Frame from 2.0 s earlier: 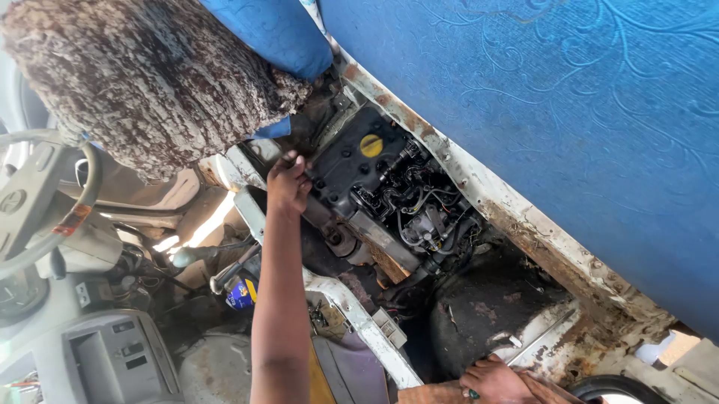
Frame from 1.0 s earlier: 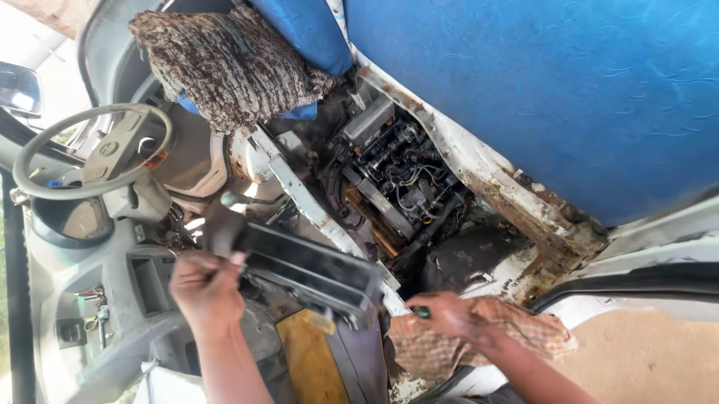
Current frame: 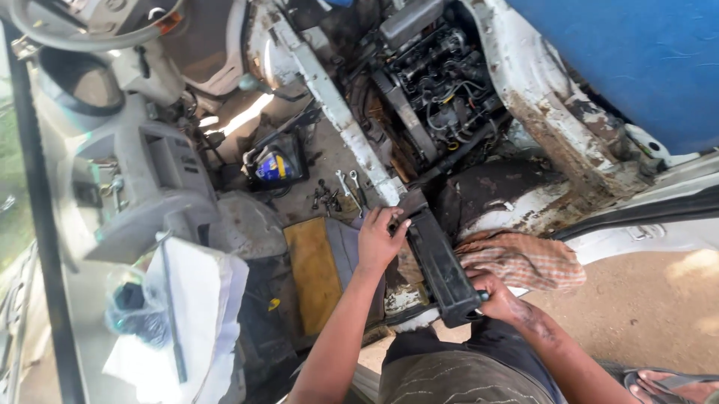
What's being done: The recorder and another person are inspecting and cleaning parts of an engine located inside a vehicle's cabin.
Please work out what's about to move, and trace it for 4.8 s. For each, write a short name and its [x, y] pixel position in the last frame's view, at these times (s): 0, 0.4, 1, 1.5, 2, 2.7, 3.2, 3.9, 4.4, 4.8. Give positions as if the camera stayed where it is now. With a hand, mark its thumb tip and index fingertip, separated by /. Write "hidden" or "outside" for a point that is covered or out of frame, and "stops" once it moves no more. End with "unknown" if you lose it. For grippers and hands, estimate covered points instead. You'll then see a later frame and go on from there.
black engine valve cover: [436, 258] [439, 280] [442, 264] [412, 249] [416, 243] [426, 233] [442, 256] [410, 280] [393, 255] [393, 255]
green-handled screwdriver: [482, 296] [485, 307] [488, 321] [488, 320] [485, 321] [492, 316] [495, 312] [507, 323] [417, 243] [406, 273]
left hand: [407, 221]/[398, 213] [425, 264]/[420, 235] [429, 255]/[428, 229] [459, 280]/[466, 265] [455, 284]/[460, 261] [334, 345]/[384, 326] [249, 322]/[301, 324] [412, 269]/[399, 248] [413, 247]/[452, 252] [405, 235]/[435, 245]
right hand: [464, 307]/[457, 301] [464, 312]/[462, 308] [480, 323]/[455, 311] [473, 327]/[451, 313] [471, 326]/[452, 311] [485, 318]/[466, 305] [483, 316]/[461, 301] [511, 324]/[462, 308] [440, 315]/[417, 323] [458, 300]/[446, 272]

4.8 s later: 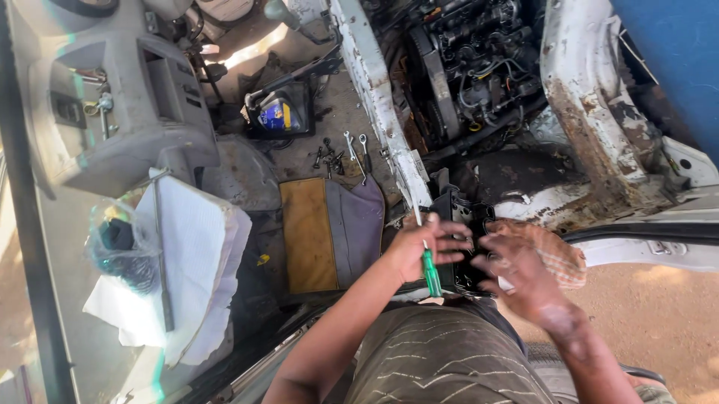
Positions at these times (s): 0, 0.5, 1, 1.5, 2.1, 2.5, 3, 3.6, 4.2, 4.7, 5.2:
black engine valve cover: [458, 241] [472, 244] [473, 241] [448, 226] [475, 227] [455, 222] [454, 196] stops
green-handled screwdriver: [426, 252] [412, 202] [422, 211] [399, 217] [438, 195] [426, 190] [433, 201] [477, 226] [479, 186] [402, 66] [375, 15]
orange checkered rag: [547, 251] [554, 255] [532, 259] [531, 287] [612, 324] [655, 340] outside [539, 230] [517, 241] [555, 244] [496, 222]
left hand: [433, 212]/[462, 228] [414, 210]/[409, 219] [443, 229]/[415, 210] [412, 226]/[400, 203] [454, 220]/[435, 203] [446, 211]/[414, 190] [424, 190]/[434, 190] [487, 248]/[497, 236] [489, 212]/[484, 221] [389, 76]/[380, 94] [377, 15]/[374, 10]
right hand: [479, 289]/[474, 259] [503, 260]/[503, 251] [493, 263]/[491, 256] [608, 317]/[609, 306] [711, 400]/[707, 387] outside outside [494, 262]/[495, 252] [506, 270]/[526, 236] [577, 261]/[578, 252] [505, 227]/[515, 208]

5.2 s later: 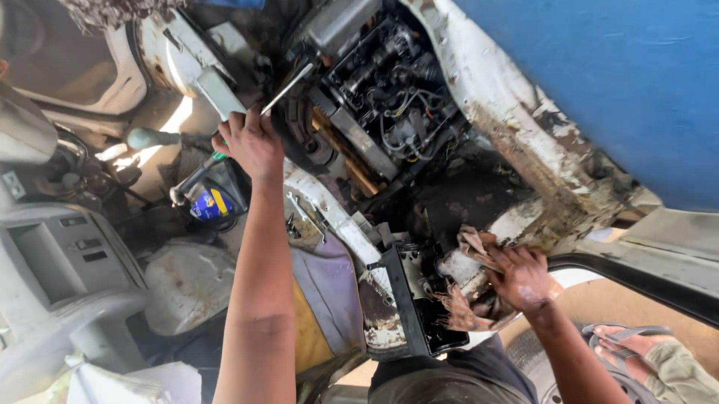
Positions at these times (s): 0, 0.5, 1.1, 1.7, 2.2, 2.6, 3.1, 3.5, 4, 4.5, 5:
green-handled screwdriver: [262, 114] [269, 106] [267, 105] [269, 102] stops
orange checkered rag: [477, 281] [463, 273] [461, 277] [473, 282] [483, 285] [482, 289] [480, 288] [479, 286] [479, 285] [479, 283] [459, 289]

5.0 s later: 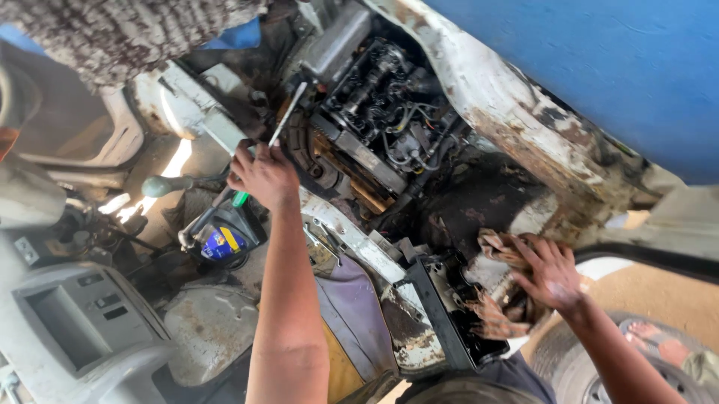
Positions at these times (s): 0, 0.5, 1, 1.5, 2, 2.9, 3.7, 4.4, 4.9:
right hand: [513, 270]/[515, 237] [384, 164]/[376, 136] [388, 165]/[374, 137] [412, 188]/[403, 159] [493, 293]/[481, 269] [499, 284]/[491, 268] stops

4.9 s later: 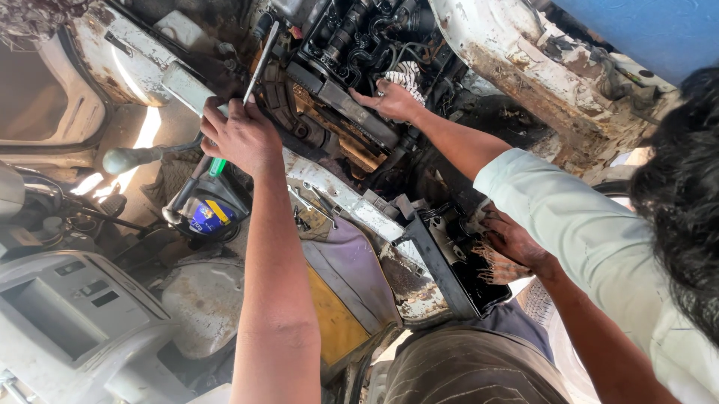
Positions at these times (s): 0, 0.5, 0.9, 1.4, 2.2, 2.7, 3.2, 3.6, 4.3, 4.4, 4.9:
right hand: [490, 238]/[483, 221] [420, 112]/[400, 112] [393, 81]/[369, 98] [387, 75]/[368, 88] [383, 76]/[361, 89] [428, 94]/[415, 89] [490, 233]/[486, 221] stops

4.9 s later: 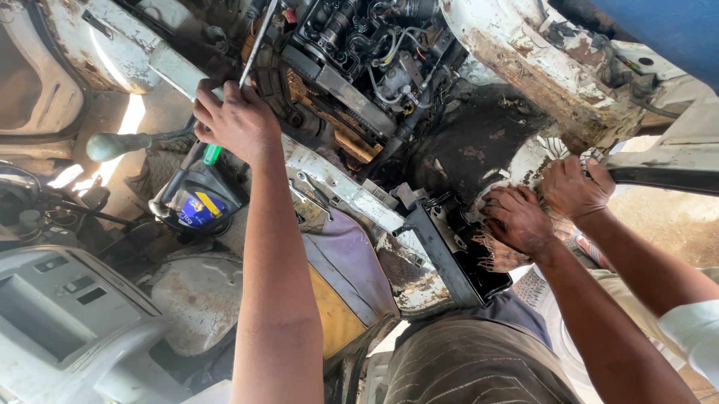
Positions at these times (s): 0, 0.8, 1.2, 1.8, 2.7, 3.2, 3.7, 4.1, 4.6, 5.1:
right hand: [489, 225]/[485, 212] [493, 219]/[489, 199] [389, 125]/[370, 99] [377, 93]/[356, 63] [467, 190]/[462, 162] [456, 188]/[457, 156] [454, 185]/[455, 153] stops

